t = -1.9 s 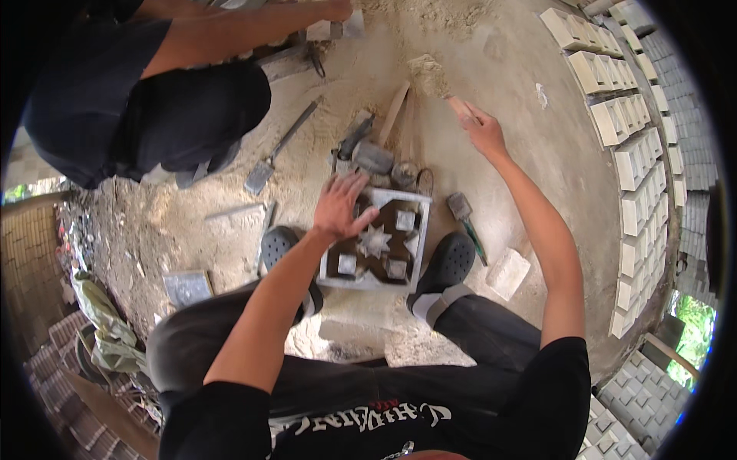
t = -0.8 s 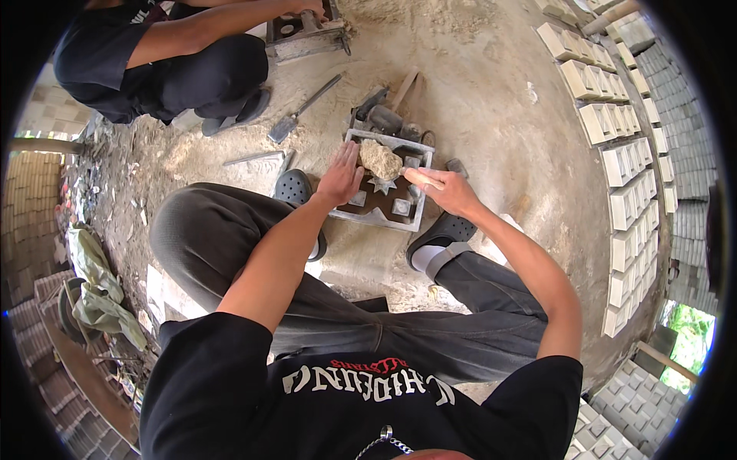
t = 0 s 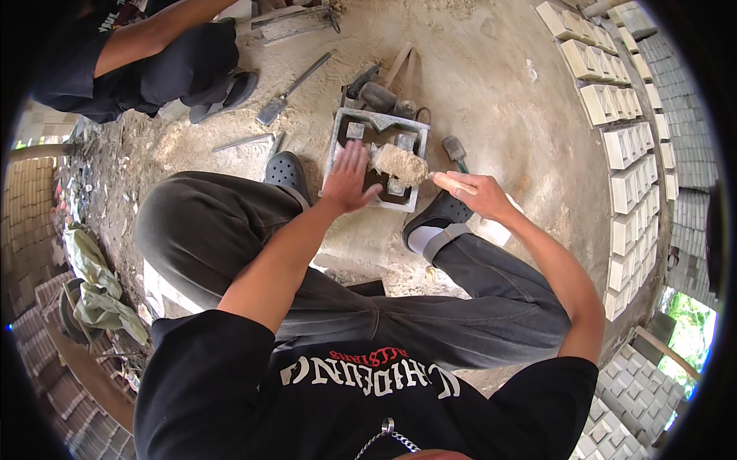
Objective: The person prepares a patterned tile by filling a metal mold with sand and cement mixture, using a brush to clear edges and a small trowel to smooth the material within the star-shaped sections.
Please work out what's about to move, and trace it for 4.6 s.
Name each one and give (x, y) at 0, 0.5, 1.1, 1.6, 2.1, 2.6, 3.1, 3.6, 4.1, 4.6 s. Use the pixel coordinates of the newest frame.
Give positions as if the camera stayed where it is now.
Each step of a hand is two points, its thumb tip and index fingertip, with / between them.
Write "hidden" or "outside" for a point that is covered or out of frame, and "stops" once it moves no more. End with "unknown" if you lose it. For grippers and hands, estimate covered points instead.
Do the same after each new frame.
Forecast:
small trowel with wooden handle: (424, 174) (403, 157) (404, 157) (429, 165) (420, 170) (415, 173) (438, 157) (439, 114) (424, 51) (412, 0)
left hand: (377, 185)/(358, 147) (363, 165)/(336, 124) (367, 157)/(355, 102) (381, 169)/(377, 126) (362, 203)/(355, 154) (369, 204)/(353, 152) (398, 222)/(413, 184) (387, 209)/(399, 170) (377, 182)/(387, 141) (379, 175)/(383, 143)
right hand: (454, 191)/(449, 175) (430, 171)/(427, 156) (430, 168)/(423, 155) (458, 186)/(453, 167) (456, 192)/(448, 175) (451, 195)/(442, 177) (476, 185)/(469, 165) (460, 135)/(464, 124) (432, 52)/(437, 63) (414, 1)/(419, 11)

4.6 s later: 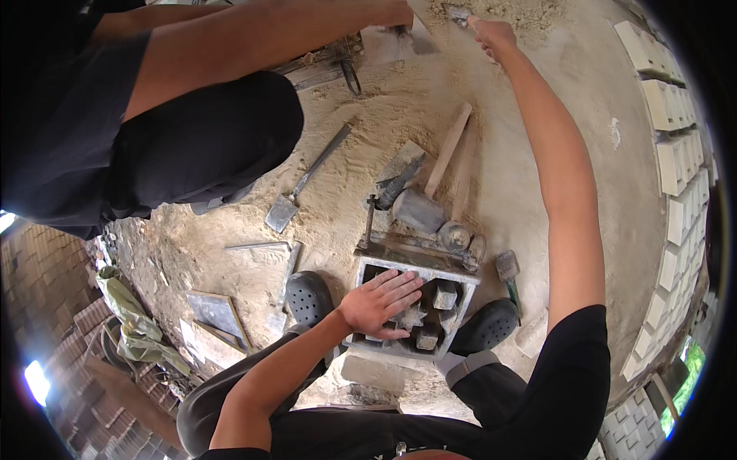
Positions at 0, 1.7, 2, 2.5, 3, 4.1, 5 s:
small trowel with wooden handle: (464, 18) (434, 312) (416, 334) (417, 342) (437, 341) (415, 344) (446, 338)
left hand: (408, 333)/(418, 292) (330, 282)/(335, 265) (386, 337)/(352, 295) (387, 339)/(357, 299) (391, 339)/(372, 303) unknown
right hand: (467, 20)/(475, 35) (472, 337)/(469, 317) (457, 350)/(446, 336) (458, 356)/(446, 344) (473, 360)/(467, 347) (451, 361)/(445, 348) (484, 357)/(480, 347)

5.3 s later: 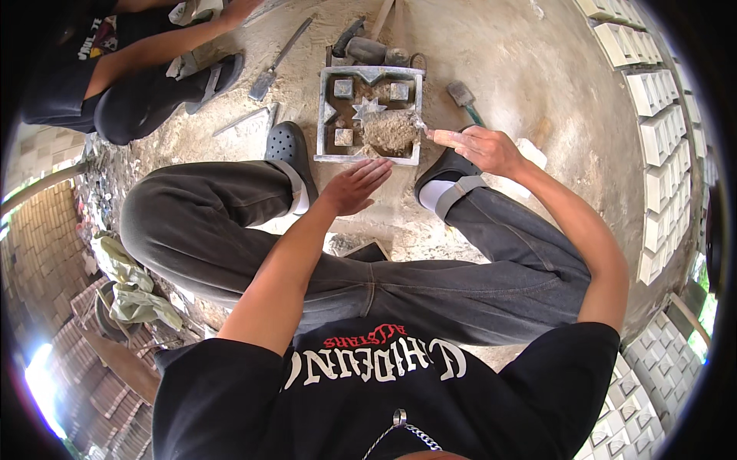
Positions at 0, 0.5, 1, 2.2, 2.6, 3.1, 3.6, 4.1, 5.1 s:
small trowel with wooden handle: (417, 130) (413, 127) (434, 114) (418, 119) (414, 109) (424, 103) (431, 98) (440, 58) outside
left hand: (372, 203)/(389, 171) (372, 194)/(380, 155) (413, 190)/(421, 147) (365, 157)/(339, 116) (396, 178)/(381, 131) (397, 143)/(362, 103) (384, 157)/(360, 115) (363, 109)/(346, 65) (371, 114)/(362, 79)
right hand: (462, 151)/(450, 134) (455, 148)/(442, 130) (474, 139)/(462, 121) (452, 149)/(443, 129) (455, 145)/(444, 122) (461, 141)/(451, 114) (467, 136)/(459, 111) (468, 84)/(469, 65) outside

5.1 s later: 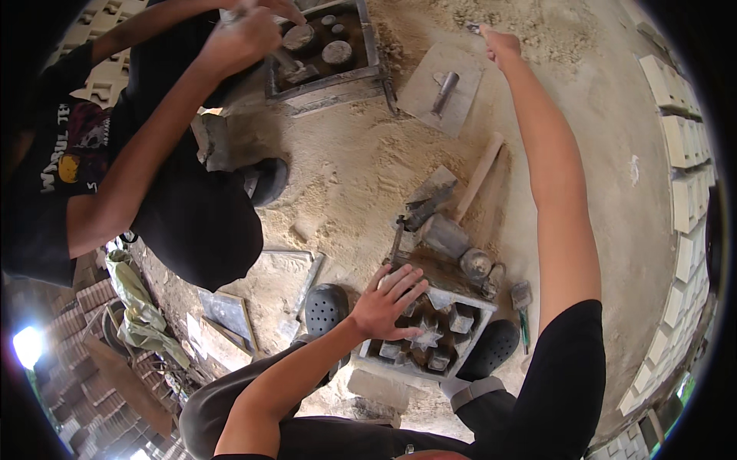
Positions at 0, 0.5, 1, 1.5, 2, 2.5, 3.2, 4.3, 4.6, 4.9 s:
small trowel with wooden handle: (477, 30) (506, 61) (550, 272) (500, 360) (479, 366) (490, 397) (511, 413) (522, 384) (526, 377) (520, 381)
left hand: (422, 331)/(424, 282) (417, 324)/(420, 278) (417, 297)/(421, 264) (453, 297)/(468, 270) (470, 275)/(480, 265) (452, 316)/(458, 287) unknown
right hand: (482, 27)/(487, 39) (519, 76)/(519, 72) (578, 319)/(579, 295) (529, 383)/(532, 362) (517, 384)/(512, 366) (517, 411)/(515, 393) (531, 426)/(532, 409) (540, 401)/(545, 382) (543, 397)/(548, 374) (539, 400)/(542, 379)

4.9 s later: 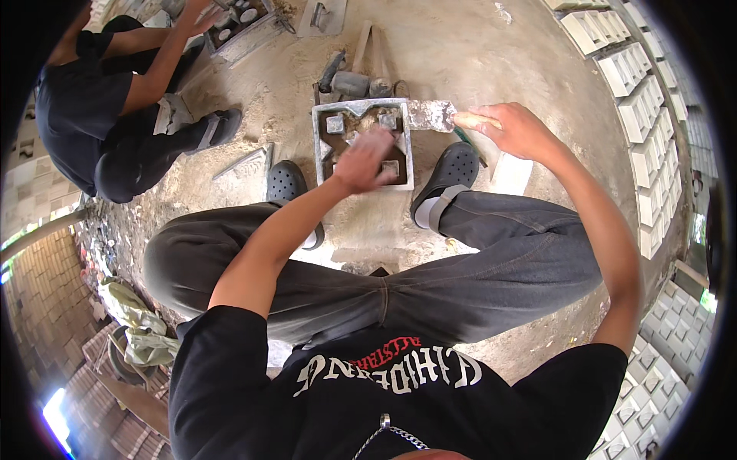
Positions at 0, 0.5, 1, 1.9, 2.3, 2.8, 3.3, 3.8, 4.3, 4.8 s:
left hand: (394, 171)/(389, 134) (390, 134)/(369, 114) (401, 131)/(391, 114) (378, 195)/(360, 176) (389, 202)/(368, 186) (399, 195)/(383, 173) (389, 189)/(368, 161) (374, 153)/(366, 136) (341, 174)/(334, 164) (334, 161)/(336, 160)

